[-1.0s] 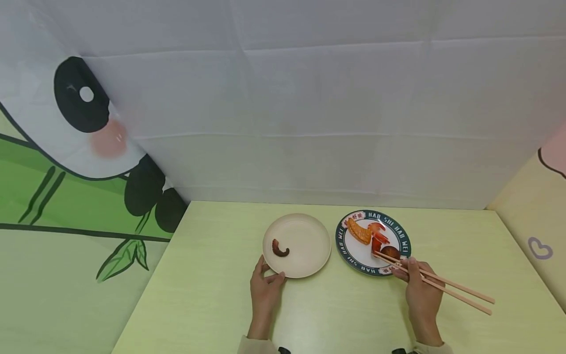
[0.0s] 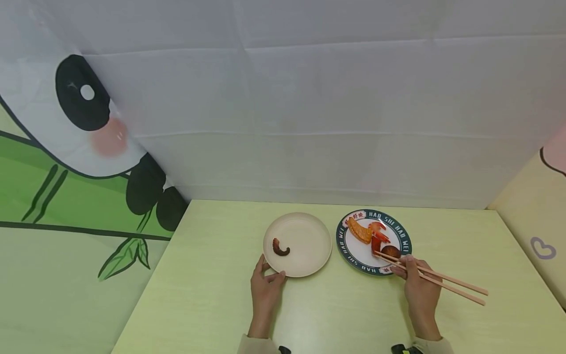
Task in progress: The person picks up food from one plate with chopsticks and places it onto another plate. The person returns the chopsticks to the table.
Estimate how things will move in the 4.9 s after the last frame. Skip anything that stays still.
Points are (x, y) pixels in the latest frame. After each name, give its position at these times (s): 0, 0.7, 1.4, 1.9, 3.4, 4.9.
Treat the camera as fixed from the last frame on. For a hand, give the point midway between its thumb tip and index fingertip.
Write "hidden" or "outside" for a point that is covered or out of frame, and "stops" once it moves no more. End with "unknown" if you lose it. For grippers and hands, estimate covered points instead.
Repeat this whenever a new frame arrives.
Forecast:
pair of wooden chopsticks: (430, 275) (428, 275) (430, 276) (428, 275) (391, 271) (347, 262)
right hand: (395, 254) (393, 255) (395, 255) (393, 253) (356, 251) (317, 249)

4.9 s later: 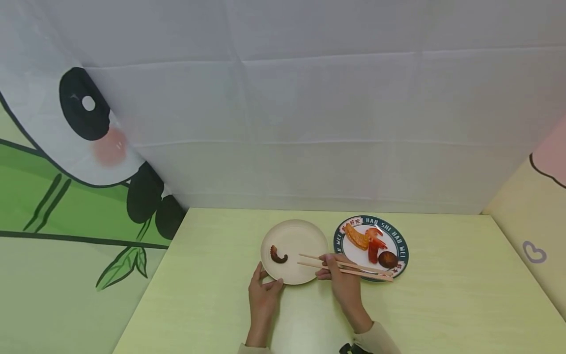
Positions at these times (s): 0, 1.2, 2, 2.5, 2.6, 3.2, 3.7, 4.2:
pair of wooden chopsticks: (345, 267) (332, 267) (325, 264) (319, 263) (319, 263) (317, 263) stops
right hand: (315, 255) (304, 256) (296, 254) (289, 254) stops

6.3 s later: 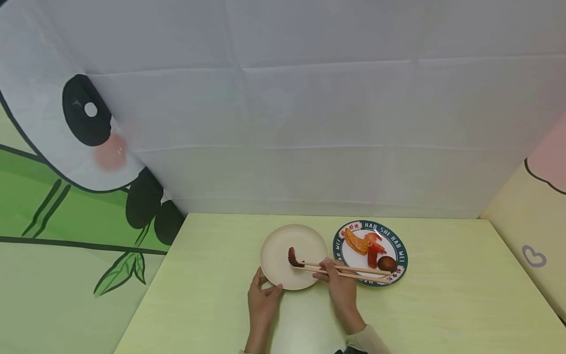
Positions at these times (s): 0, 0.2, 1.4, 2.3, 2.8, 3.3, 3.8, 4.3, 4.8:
pair of wooden chopsticks: (341, 271) (344, 271) (357, 272) (365, 275) (370, 275) (376, 276) (382, 278) (387, 279) (394, 281)
curved dark brown octopus tentacle: (294, 262) (295, 262) (305, 260) (313, 260) (316, 259) (321, 260) (326, 260) (332, 260) (337, 260)
right hand: (315, 260) (318, 259) (327, 259) (335, 259) (340, 259) (345, 260) (351, 260) (356, 260) (361, 261)

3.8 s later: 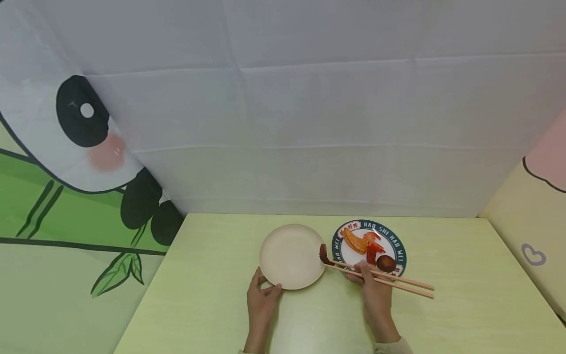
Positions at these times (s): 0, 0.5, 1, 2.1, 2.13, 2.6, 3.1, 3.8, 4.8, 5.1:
pair of wooden chopsticks: (380, 277) (386, 279) (392, 280) (407, 287) (408, 287) (412, 288) (415, 289) stops
curved dark brown octopus tentacle: (325, 260) (330, 259) (335, 260) (349, 262) (349, 262) (353, 262) (356, 264) (359, 265) stops
right hand: (349, 260) (354, 260) (360, 260) (374, 264) (374, 265) (378, 265) (380, 265) (383, 266) stops

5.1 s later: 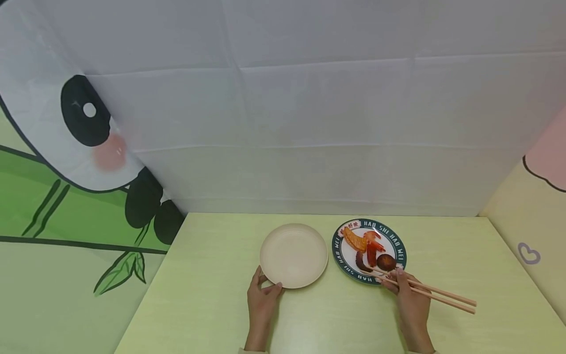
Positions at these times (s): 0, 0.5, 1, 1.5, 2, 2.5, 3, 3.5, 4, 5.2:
pair of wooden chopsticks: (418, 288) (418, 288) (418, 288) (417, 289) (418, 290) (420, 291) (421, 291) (422, 290) (417, 289) (397, 288)
right hand: (387, 266) (387, 266) (387, 266) (388, 267) (387, 267) (388, 267) (389, 267) (390, 266) (384, 265) (364, 268)

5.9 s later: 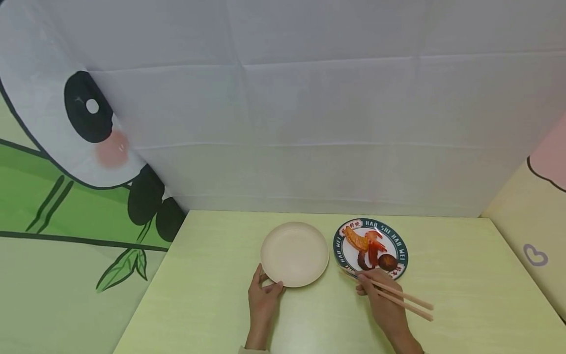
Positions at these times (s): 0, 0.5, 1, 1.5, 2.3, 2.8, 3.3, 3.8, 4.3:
pair of wooden chopsticks: (386, 291) (377, 293) (369, 298) (364, 301) (361, 304) (358, 307) (354, 311) (351, 311) (347, 311)
right hand: (349, 273) (340, 277) (333, 282) (332, 286) (330, 288) (331, 293) (330, 296) (331, 300) (330, 303)

